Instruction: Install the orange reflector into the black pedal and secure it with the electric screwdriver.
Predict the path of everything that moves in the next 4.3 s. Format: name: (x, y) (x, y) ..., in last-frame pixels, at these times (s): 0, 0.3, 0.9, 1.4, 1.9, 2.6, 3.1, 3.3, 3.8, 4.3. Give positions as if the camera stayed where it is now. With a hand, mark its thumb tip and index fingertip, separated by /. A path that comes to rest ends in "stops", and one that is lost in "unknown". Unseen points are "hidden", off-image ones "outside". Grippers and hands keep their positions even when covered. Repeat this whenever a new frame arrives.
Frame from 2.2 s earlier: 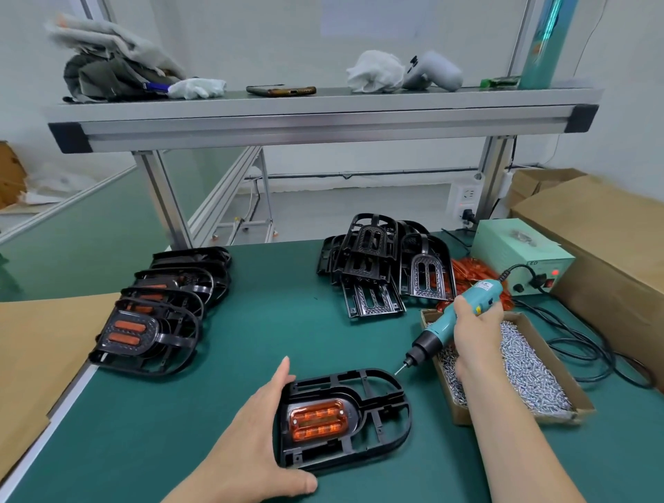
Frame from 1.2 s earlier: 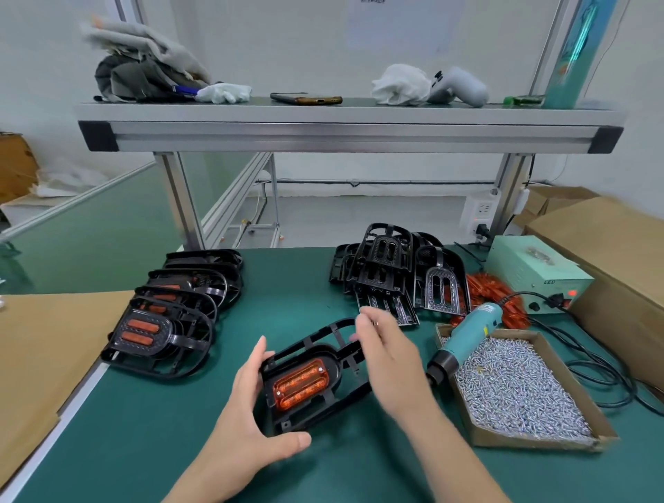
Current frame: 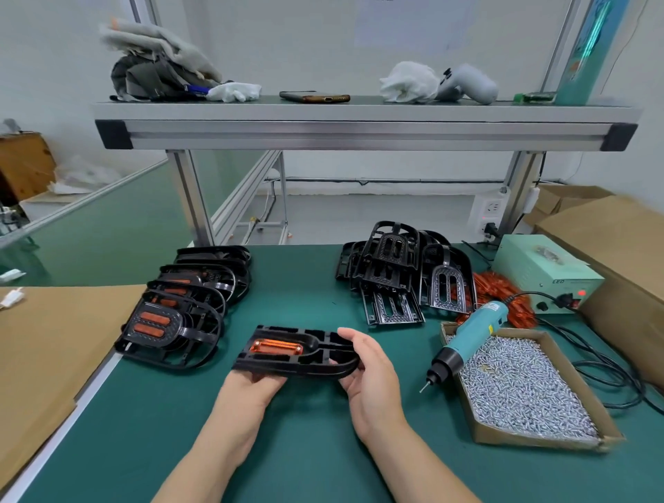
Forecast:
black pedal with orange reflector fitted: (298, 352) (281, 349) (261, 334) (180, 337) (169, 354) (189, 352) (179, 355) (178, 353) (150, 356) (154, 365)
left hand: (293, 368)/(291, 348) (290, 367)/(276, 334) (253, 351)/(260, 368) (179, 370)/(186, 379) (166, 380)/(171, 389) (173, 374)/(180, 408) (253, 367)/(214, 369) (234, 368)/(212, 380) (210, 383)/(201, 381) (256, 367)/(243, 374)
right hand: (352, 340)/(336, 332) (340, 336)/(317, 352) (335, 337)/(302, 372) (328, 349)/(306, 369) (324, 353)/(305, 371) (322, 356)/(304, 372) (319, 357)/(303, 372) (319, 357)/(303, 372) (319, 357)/(303, 372) (358, 296)/(348, 295)

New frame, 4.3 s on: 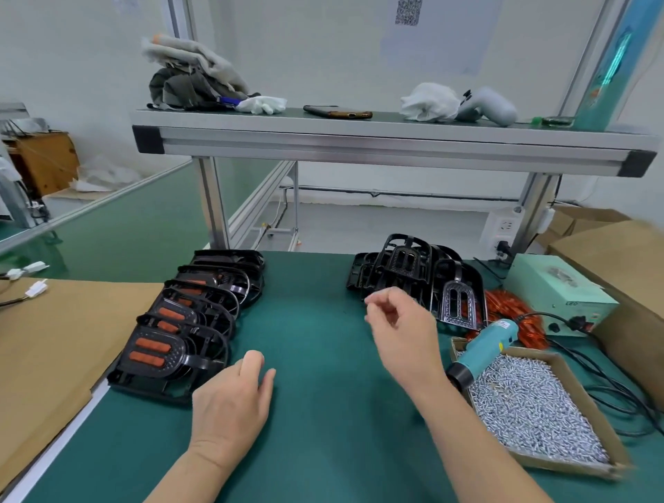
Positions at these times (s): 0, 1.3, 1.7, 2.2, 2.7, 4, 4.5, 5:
black pedal frame: (403, 258) (382, 283) (339, 374) (334, 361) (342, 380) (354, 392) (357, 409) (357, 419)
orange reflector: hidden hidden hidden hidden hidden (508, 303) (454, 283) (374, 348)
left hand: (270, 370)/(256, 376) (315, 374)/(295, 347) (314, 372)/(300, 366) (285, 361)/(271, 395) (316, 383)/(289, 390) (341, 417)/(327, 351) (341, 436)/(328, 361) (358, 383)/(344, 322)
right hand: (373, 307)/(364, 305) (398, 285)/(398, 279) (320, 344)/(315, 337) (420, 289)/(406, 287) (506, 301)/(497, 294) (531, 295)/(527, 291) (462, 275)/(457, 275) (384, 334)/(378, 340)

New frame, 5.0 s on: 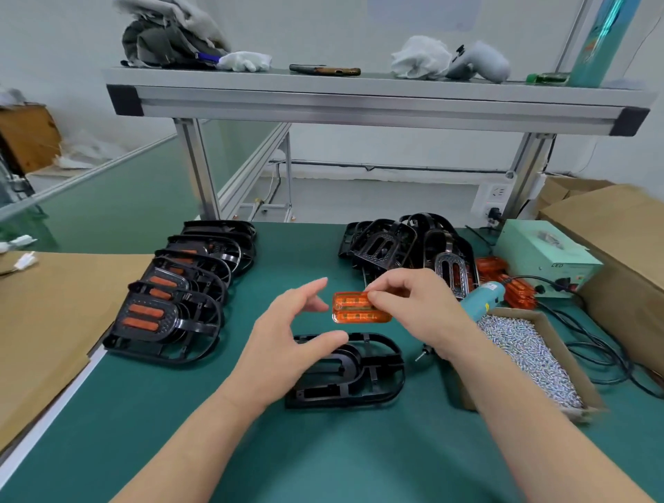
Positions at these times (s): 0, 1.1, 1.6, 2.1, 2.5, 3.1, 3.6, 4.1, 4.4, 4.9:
orange reflector: (360, 307) (335, 336) (326, 367) (322, 367) (321, 367) (323, 365) (324, 364) (322, 358) stops
left hand: (343, 338)/(330, 282) (318, 350)/(316, 321) (309, 374)/(312, 348) (310, 366)/(314, 343) (313, 368)/(313, 367) (299, 367)/(302, 369) (305, 372)/(310, 365) (302, 365)/(310, 365) (301, 369)/(308, 367) (298, 377)/(311, 361)
right hand: (369, 294)/(364, 299) (392, 320)/(379, 313) (355, 347)/(343, 341) (339, 357)/(333, 361) (341, 358)/(333, 362) (342, 357)/(335, 359) (339, 357)/(336, 352) (348, 361)/(338, 351) (347, 353)/(337, 350) (352, 357)/(336, 350)

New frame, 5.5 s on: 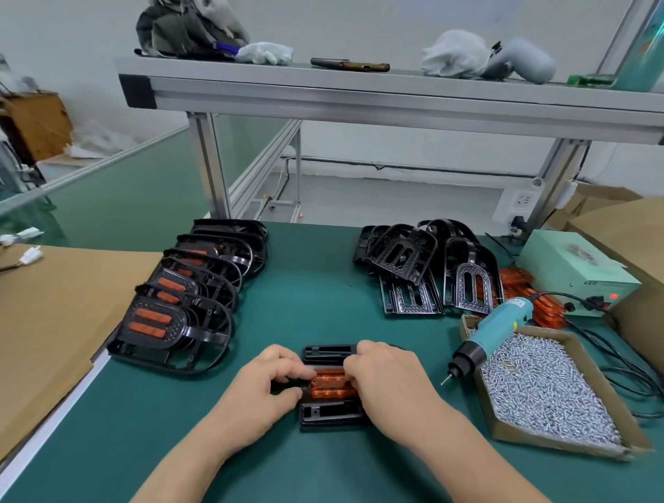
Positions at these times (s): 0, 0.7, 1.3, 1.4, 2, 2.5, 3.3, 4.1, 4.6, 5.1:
teal electric screwdriver: (492, 333) (492, 333) (492, 333) (492, 333) (492, 333) (492, 333) (483, 330) (489, 302) stops
orange reflector: (332, 384) (335, 383) (346, 391) stops
small silver screw: hidden hidden hidden hidden (475, 343) (391, 366) (365, 366) (364, 363) (369, 359) (372, 361)
left hand: (299, 392)/(319, 376) (318, 385)/(324, 376) (354, 394)/(353, 387) (355, 393)/(355, 388) (380, 380)/(395, 371) (383, 376)/(396, 372) (358, 369)/(366, 374) (354, 367)/(360, 377) (357, 364)/(366, 371) (363, 368)/(370, 374)
right hand: (357, 364)/(347, 365) (485, 332)/(478, 338) (488, 372)/(488, 365) (493, 376)/(494, 374) (471, 350)/(479, 344) (391, 361)/(404, 355) (475, 307)/(508, 316) (480, 254)/(487, 267) (473, 256)/(481, 267) (474, 260)/(481, 272)

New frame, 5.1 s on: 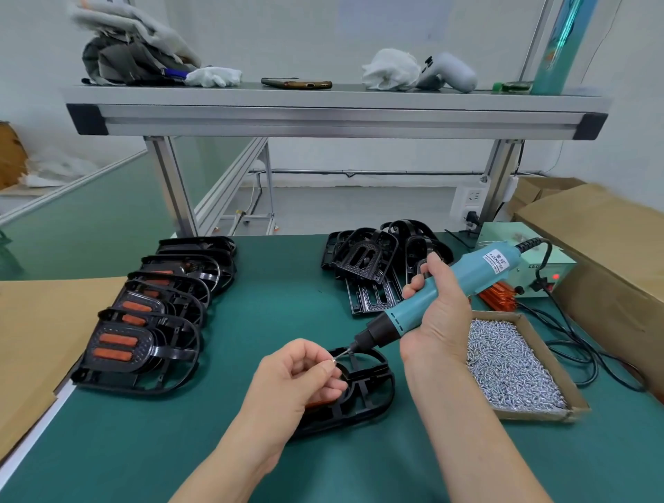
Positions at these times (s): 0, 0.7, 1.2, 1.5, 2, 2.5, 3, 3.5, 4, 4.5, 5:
teal electric screwdriver: (438, 297) (439, 296) (436, 295) (436, 291) (397, 289) (384, 286) (372, 288) (373, 290) (409, 279) (460, 297) (455, 308)
left hand: (329, 366)/(334, 370) (328, 368)/(333, 372) (332, 372)/(334, 375) (307, 376)/(316, 376) (316, 391)/(324, 392) stops
right hand: (421, 254)/(430, 265) (421, 256)/(430, 268) (415, 256)/(425, 267) (411, 256)/(427, 268) (365, 268)/(373, 283) (351, 269)/(358, 284) (339, 272)/(349, 289) (342, 275)/(351, 293) (383, 252)/(384, 273) (472, 272)/(461, 284) (454, 288)/(457, 300)

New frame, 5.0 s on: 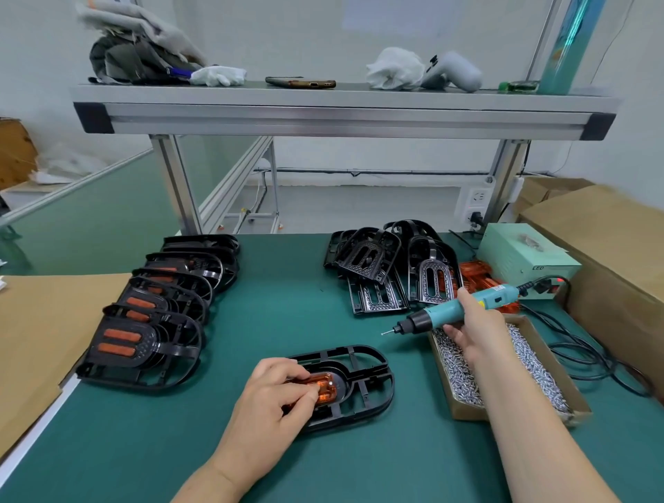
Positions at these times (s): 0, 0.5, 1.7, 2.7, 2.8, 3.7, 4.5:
teal electric screwdriver: (456, 309) (452, 311) (452, 311) (452, 311) (450, 312) (475, 307) (380, 297)
small silver screw: hidden hidden (349, 343) (285, 372) (283, 375) (283, 373) (281, 369)
left hand: (314, 387)/(321, 395) (314, 391)/(321, 400) (334, 362)/(340, 347) (282, 377)/(282, 374) (279, 383)/(277, 380) (280, 379)/(283, 372) (275, 376)/(277, 378)
right hand: (456, 289)/(459, 301) (480, 320)/(484, 318) (347, 337)/(357, 346) (428, 286)/(445, 290) (448, 287)/(476, 295) (458, 277)/(461, 285) (363, 264)/(373, 273)

